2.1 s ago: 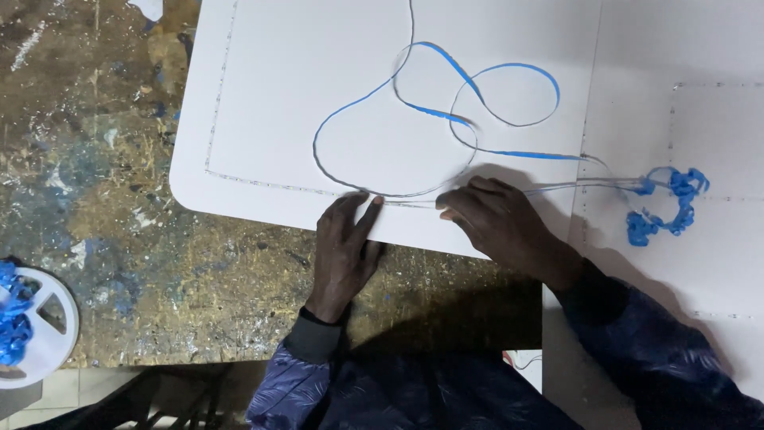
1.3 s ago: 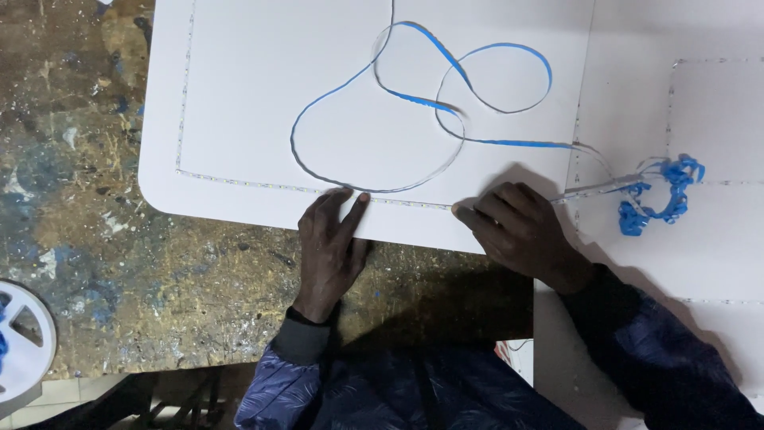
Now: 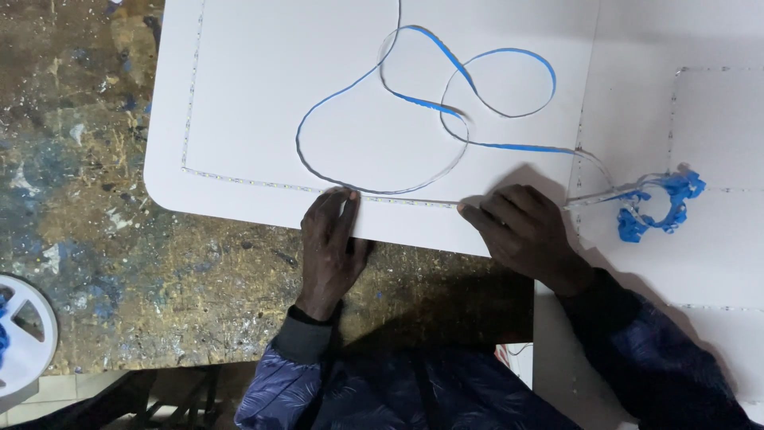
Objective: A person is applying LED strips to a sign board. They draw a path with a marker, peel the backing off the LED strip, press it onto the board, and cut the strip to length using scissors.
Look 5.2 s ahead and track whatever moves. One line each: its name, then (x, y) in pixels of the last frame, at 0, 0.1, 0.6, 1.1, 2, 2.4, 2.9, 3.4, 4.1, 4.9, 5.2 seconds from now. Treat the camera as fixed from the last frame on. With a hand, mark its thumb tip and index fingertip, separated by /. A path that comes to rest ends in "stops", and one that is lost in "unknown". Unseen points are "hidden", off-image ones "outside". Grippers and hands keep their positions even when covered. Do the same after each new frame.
LED strip with blue backing: (426, 104) (427, 105) (426, 105) (432, 106) (445, 114) (435, 108) (443, 106) (447, 112) (443, 111) (436, 109) (436, 107)
curled bunch of blue backing tape: (660, 204) (659, 205) (656, 206) (656, 206) (656, 206) (656, 206) (656, 206) (666, 218) (657, 247) (653, 268) (656, 267)
left hand: (369, 226)/(358, 194) (369, 225)/(358, 194) (367, 226)/(359, 195) (386, 232)/(389, 198) (443, 244)/(455, 205) (456, 252)/(453, 207) (454, 247)/(459, 212) (439, 241)/(459, 209) (436, 256)/(388, 198) (425, 252)/(392, 197) (434, 257)/(402, 200)
right hand: (473, 211)/(464, 211) (471, 209)/(465, 210) (471, 210)/(467, 214) (473, 213)/(465, 217) (479, 224)/(479, 229) (473, 214)/(470, 220) (485, 214)/(484, 222) (552, 225)/(545, 228) (541, 229)/(541, 245) (533, 229)/(544, 240) (533, 232)/(545, 240)

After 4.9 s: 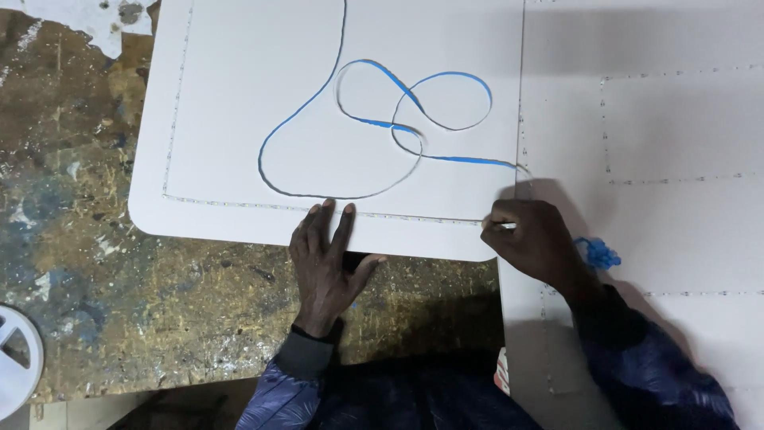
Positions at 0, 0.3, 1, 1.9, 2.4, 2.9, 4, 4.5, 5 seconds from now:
white sign board with rounded corners: (340, 72) (340, 72) (340, 72) (340, 72) (318, 84) (279, 120) (262, 121) stops
LED strip with blue backing: (382, 124) (382, 123) (379, 124) (381, 123) (350, 145) (307, 172) (361, 130) stops
curled bunch of blue backing tape: (597, 253) (598, 251) (598, 251) (598, 251) (582, 255) (454, 291) hidden (440, 281) (440, 281)
left hand: (387, 257)/(351, 206) (396, 260)/(359, 207) (461, 256)/(464, 219) (454, 259)/(464, 222) (414, 282)/(420, 256) (374, 324)/(378, 278) (372, 281)/(374, 275) (367, 282)/(372, 281) (371, 276)/(377, 275)
right hand: (483, 226)/(494, 235) (484, 229)/(496, 236) (483, 228)/(497, 235) (482, 217)/(492, 226) (466, 249)/(467, 259) (394, 247)/(382, 215) (390, 278)/(396, 272) (384, 254)/(387, 250) (381, 252)/(384, 247)

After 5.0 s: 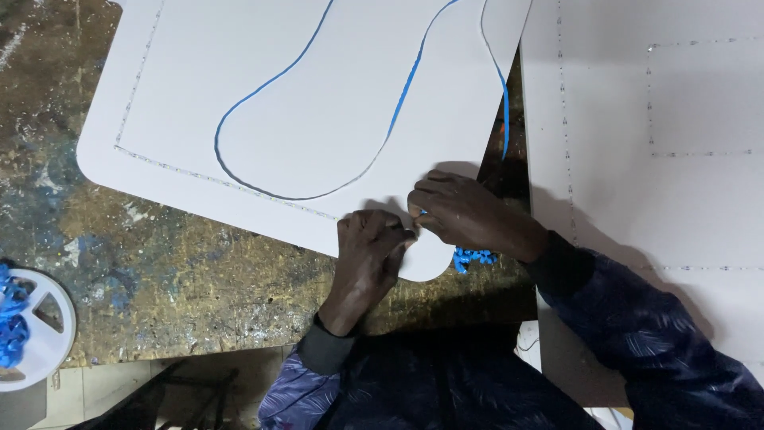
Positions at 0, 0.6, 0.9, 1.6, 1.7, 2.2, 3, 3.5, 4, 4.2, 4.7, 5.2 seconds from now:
white sign board with rounded corners: (313, 74) (313, 74) (313, 74) (323, 66) (330, 70) (481, 72) outside stops
LED strip with blue backing: (403, 96) (409, 91) (415, 85) (410, 95) (411, 104) (527, 147) (477, 127) (479, 127) (460, 126) (458, 127) (459, 125) (468, 125)
curled bunch of blue backing tape: (473, 258) (473, 258) (473, 258) (473, 258) (473, 258) (473, 258) (473, 258) (473, 258) hidden hidden hidden (459, 270)
clear plastic reel wound with blue LED strip: hidden hidden outside outside outside outside (694, 10) stops
left hand: (407, 246)/(413, 245) (429, 296)/(417, 242) (435, 286)/(415, 240) (366, 303)/(343, 245) (381, 285)/(334, 237) (362, 289)/(349, 223) (344, 193)/(349, 177) (325, 189)/(334, 183) (321, 192)/(333, 186) stops
right hand: (416, 223)/(419, 217) (415, 227)/(424, 223) (430, 204)/(438, 202) (449, 151)/(445, 123) (447, 160)/(446, 125) (481, 272)/(483, 229) (427, 225)/(424, 221) (399, 170)/(392, 154) (365, 201)/(358, 201) (357, 214)/(344, 206) (362, 225)/(338, 214) (360, 206)/(354, 202)

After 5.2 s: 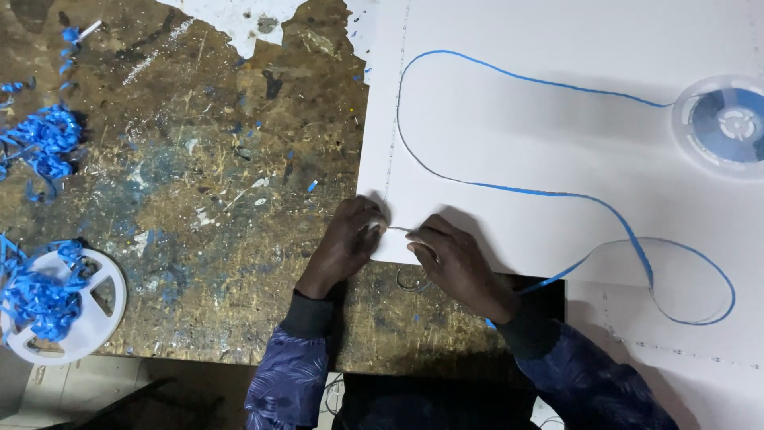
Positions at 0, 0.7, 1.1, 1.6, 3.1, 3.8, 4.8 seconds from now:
curled bunch of blue backing tape: (491, 322) hidden hidden hidden (482, 299) (484, 302) (488, 312)
right hand: (410, 245)/(404, 240) (394, 232)/(394, 226) (390, 230)/(390, 229) (391, 228)/(394, 224) (414, 223)/(404, 223) (419, 229)/(399, 225) (420, 230)/(400, 231)

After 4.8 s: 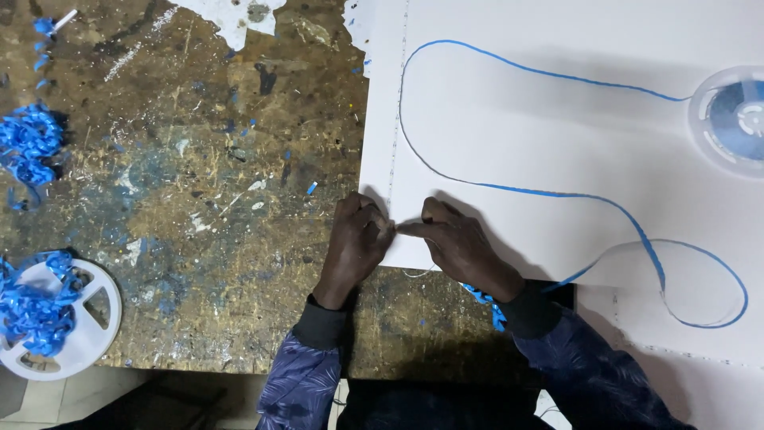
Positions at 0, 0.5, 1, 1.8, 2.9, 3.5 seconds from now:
curled bunch of blue backing tape: (492, 308) (492, 308) (492, 308) (492, 308) (531, 346) (528, 330)
left hand: (394, 226)/(382, 229) (387, 232)/(388, 234) (377, 231)/(380, 223) (404, 226)/(391, 226) (413, 239)/(423, 235) (414, 246)/(423, 234)
right hand: (426, 234)/(406, 236) (429, 243)/(403, 243) (428, 247)/(403, 242) (425, 238)/(416, 232) (562, 267)/(556, 229) (487, 242)/(483, 240)

